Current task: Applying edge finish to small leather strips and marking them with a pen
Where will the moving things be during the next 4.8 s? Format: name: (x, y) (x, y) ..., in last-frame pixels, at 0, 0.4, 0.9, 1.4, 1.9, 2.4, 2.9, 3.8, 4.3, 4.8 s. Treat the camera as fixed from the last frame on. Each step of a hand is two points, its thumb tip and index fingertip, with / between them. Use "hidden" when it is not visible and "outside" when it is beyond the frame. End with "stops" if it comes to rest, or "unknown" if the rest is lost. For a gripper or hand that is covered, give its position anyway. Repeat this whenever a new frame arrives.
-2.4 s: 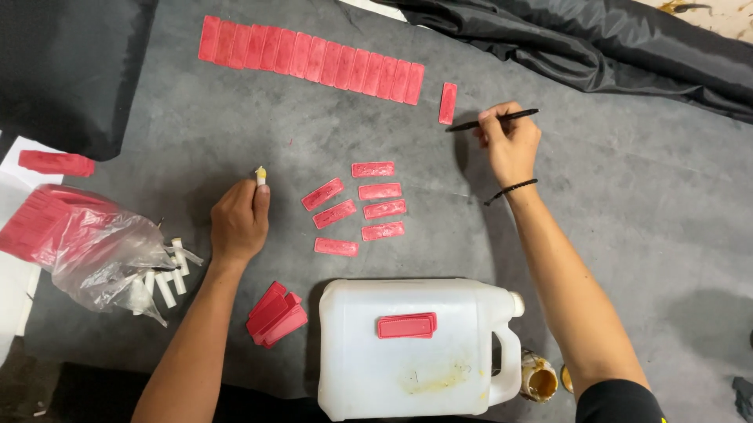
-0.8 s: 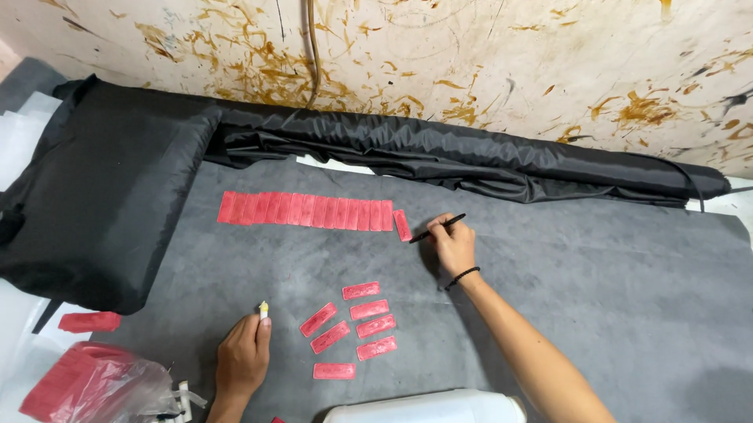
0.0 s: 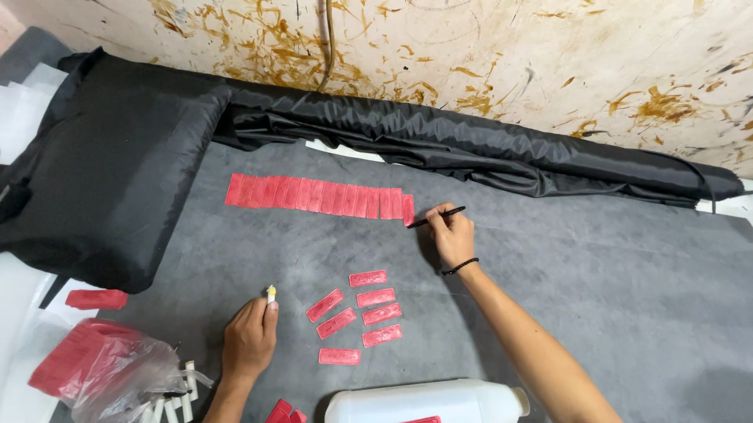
black pen: (435, 217) (441, 214) (445, 208) (434, 214) (446, 201) (441, 199) (390, 267) (472, 252) (487, 230) (481, 234)
red leather strip: (367, 278) (367, 278) (367, 278) (367, 278) (367, 278) (367, 278) (368, 278) (445, 246) (444, 243) (438, 232)
right hand: (432, 215)/(430, 222) (437, 213)/(433, 216) (442, 207)/(438, 212) (430, 212)/(427, 216) (444, 198)/(440, 202) (438, 196)/(436, 202) (382, 270)/(381, 268) (467, 252)/(462, 255) (482, 229)/(477, 232) (476, 232)/(471, 235)

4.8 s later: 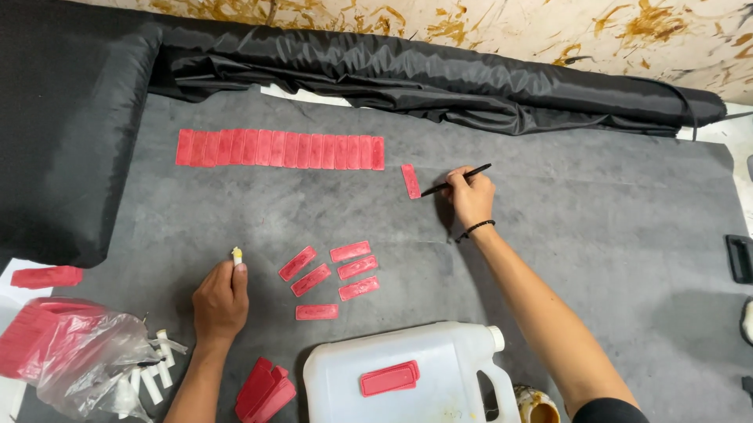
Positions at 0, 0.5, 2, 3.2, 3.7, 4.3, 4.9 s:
black pen: (455, 180) (437, 165) (441, 153) (433, 218) (467, 192) (483, 152) (455, 148)
red leather strip: (411, 181) (394, 161) (389, 155) stops
red leather strip: (351, 250) (351, 250) (351, 250) (419, 222) (441, 191) (440, 164) (414, 157)
right hand: (450, 178)/(445, 181) (433, 164)/(428, 167) (438, 153)/(433, 153) (430, 219)/(426, 220) (462, 191)/(457, 195) (479, 150)/(476, 156) (451, 145)/(446, 152)

